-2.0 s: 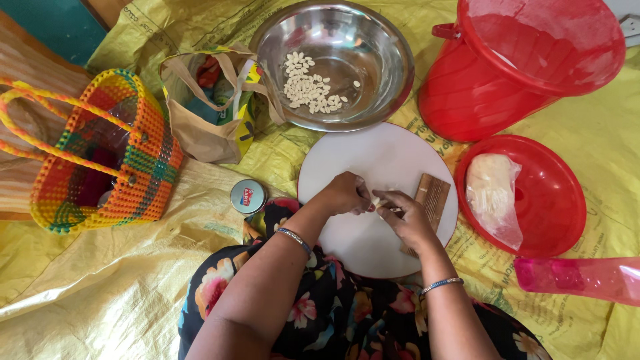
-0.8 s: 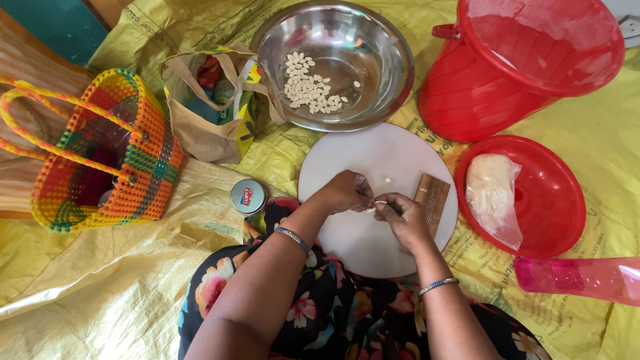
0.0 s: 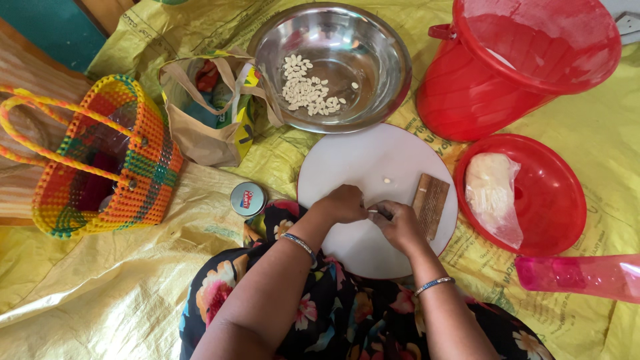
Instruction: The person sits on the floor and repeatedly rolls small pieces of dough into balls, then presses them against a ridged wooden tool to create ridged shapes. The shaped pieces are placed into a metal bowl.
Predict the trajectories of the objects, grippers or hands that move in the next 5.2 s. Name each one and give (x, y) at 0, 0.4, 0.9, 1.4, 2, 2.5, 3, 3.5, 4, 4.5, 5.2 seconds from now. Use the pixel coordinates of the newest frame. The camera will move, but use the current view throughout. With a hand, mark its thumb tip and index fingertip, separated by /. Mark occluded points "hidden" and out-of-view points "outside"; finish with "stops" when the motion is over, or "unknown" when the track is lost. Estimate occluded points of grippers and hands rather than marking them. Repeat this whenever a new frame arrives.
small dough piece: (373, 211) (373, 207) (381, 195) (382, 195) (382, 195) (387, 191) (392, 187) (394, 185) (396, 185) (389, 172) (391, 193)
left hand: (366, 217)/(358, 212) (341, 205)/(339, 203) (379, 198)/(378, 191) (376, 200)/(377, 185) (378, 197)/(378, 192) (379, 191)/(382, 185) (387, 188)/(390, 185) (390, 188)/(392, 185) (389, 187)/(395, 189) (382, 175)/(388, 180) (385, 196)/(386, 198)
right hand: (370, 215)/(372, 210) (377, 208)/(372, 209) (384, 198)/(381, 202) (395, 194)/(381, 197) (386, 200)/(381, 194) (384, 197)/(386, 190) (396, 194)/(397, 189) (400, 193)/(400, 186) (401, 193)/(404, 188) (382, 198)/(391, 176) (389, 200)/(396, 173)

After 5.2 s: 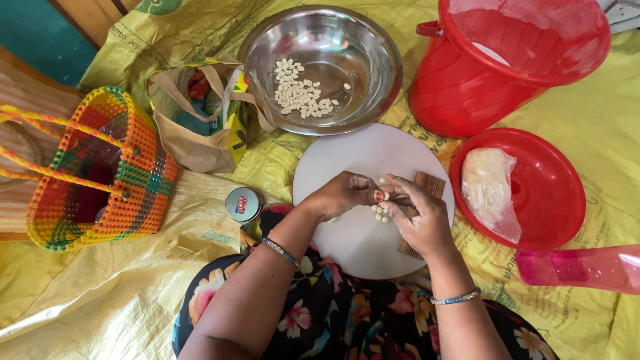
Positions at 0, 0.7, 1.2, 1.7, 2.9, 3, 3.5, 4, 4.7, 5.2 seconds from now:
small dough piece: (386, 195) (387, 196) (389, 201) (394, 213) hidden hidden hidden hidden hidden hidden
left hand: (381, 198)/(382, 199) (381, 195)/(383, 197) (380, 198)/(374, 196) (345, 217)/(339, 207) (375, 212)/(371, 198) (375, 208)/(374, 197) (369, 210)/(367, 205) (348, 199)/(347, 200) (375, 205)/(375, 193) (375, 196)/(377, 193)
right hand: (384, 202)/(390, 175) (383, 203)/(398, 171) (385, 201)/(401, 182) (399, 209)/(396, 205) (380, 203)/(377, 200) (381, 201)/(378, 197) (376, 206)/(375, 206) (377, 205)/(375, 201) (386, 196)/(381, 198) (388, 194)/(379, 199)

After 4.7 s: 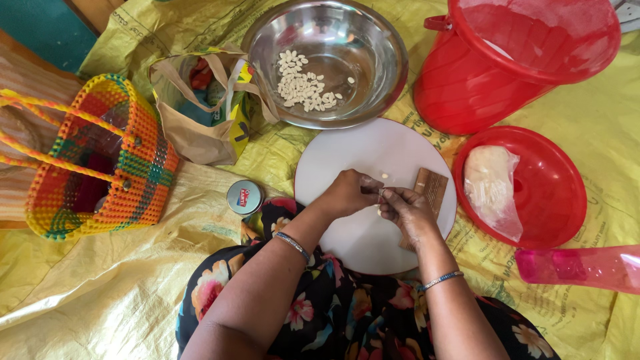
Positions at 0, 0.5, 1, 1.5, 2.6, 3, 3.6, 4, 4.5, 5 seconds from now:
small dough piece: (381, 191) (384, 192) (387, 189) (395, 186) (387, 189) (393, 182) (401, 191) (398, 182) (393, 183) (393, 189)
left hand: (378, 200)/(378, 188) (378, 191)/(379, 188) (380, 193)/(385, 186) (385, 186)/(388, 184) (385, 193)/(394, 165) (388, 185)/(390, 178) (396, 194)/(402, 195) (393, 184)/(397, 191) (387, 183)/(391, 187) (385, 189)/(386, 189)
right hand: (389, 192)/(383, 193) (391, 189)/(381, 194) (392, 190)/(386, 192) (403, 188)/(394, 189) (393, 187)/(391, 182) (401, 189)/(400, 181) (401, 194)/(402, 188) (405, 188)/(405, 181) (388, 192)/(396, 168) (387, 193)/(409, 162)

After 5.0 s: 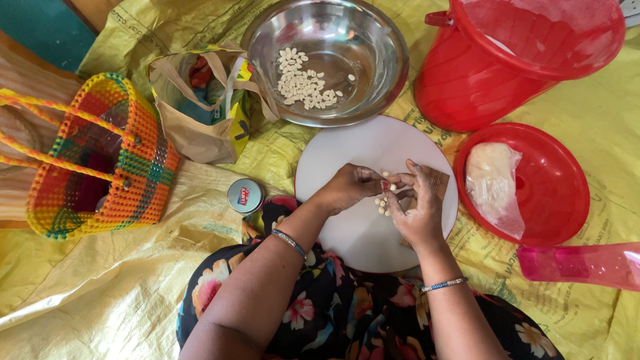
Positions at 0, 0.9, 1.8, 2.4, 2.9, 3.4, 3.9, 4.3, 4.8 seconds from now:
small dough piece: (393, 187) (397, 203) hidden hidden hidden hidden hidden hidden hidden
small dough piece: hidden hidden (371, 200) (377, 199) (378, 205) (381, 190) stops
left hand: (385, 187)/(386, 187) (341, 192)/(339, 189) (365, 197)/(367, 189) (372, 198)/(372, 197) (361, 198)/(354, 192) (357, 201)/(350, 198) (379, 191)/(378, 190) (378, 193)/(379, 185) (380, 188)/(385, 179)
right hand: (387, 192)/(409, 159) (399, 202)/(398, 196) (373, 209)/(374, 194) (372, 203)/(377, 191) (373, 208)/(377, 200) (382, 194)/(379, 189) (384, 192)/(383, 187) (388, 190)/(385, 185) (393, 190)/(390, 185)

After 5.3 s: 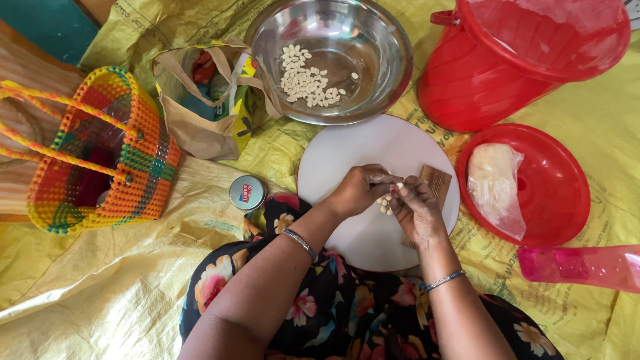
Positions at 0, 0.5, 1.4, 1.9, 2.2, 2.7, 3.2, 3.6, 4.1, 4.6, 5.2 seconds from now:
left hand: (392, 190)/(399, 181) (394, 183)/(400, 186) (390, 182)/(389, 192) (391, 184)/(383, 195) (386, 177)/(378, 190) (389, 178)/(376, 189) (388, 181)/(387, 187) (385, 180)/(386, 185) (387, 180)/(384, 187) (388, 179)/(380, 189) (387, 177)/(387, 186)
right hand: (405, 189)/(409, 182) (402, 188)/(404, 175) (386, 193)/(391, 175) (388, 192)/(392, 176) (389, 189)/(394, 177) (389, 188)/(393, 173) (390, 190)/(396, 177) (389, 190)/(395, 179) (394, 186)/(398, 184) (389, 193)/(390, 185) (396, 187)/(395, 184)

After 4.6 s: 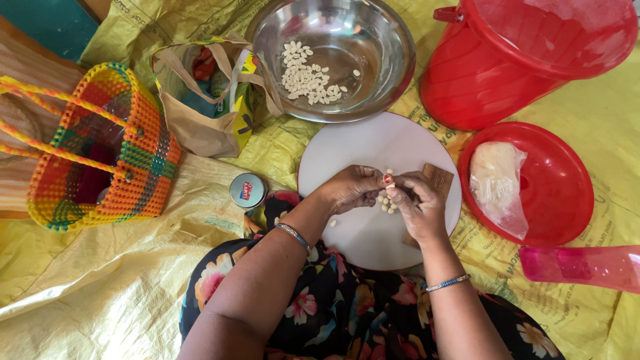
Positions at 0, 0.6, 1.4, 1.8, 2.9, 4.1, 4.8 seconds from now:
small dough piece: (390, 186) (396, 181) (401, 174) (409, 181) (405, 178) (397, 183) (396, 183)
left hand: (389, 177)/(381, 187) (388, 174)/(388, 184) (396, 178)/(396, 169) (404, 185)/(409, 174) (401, 185)/(408, 186) (392, 172)/(394, 191) (392, 182)/(393, 184)
right hand: (390, 191)/(390, 183) (397, 184)/(396, 182) (408, 179)/(405, 171) (418, 186)/(417, 178) (410, 185)/(417, 179) (395, 189)/(419, 162) (394, 187)/(419, 159)

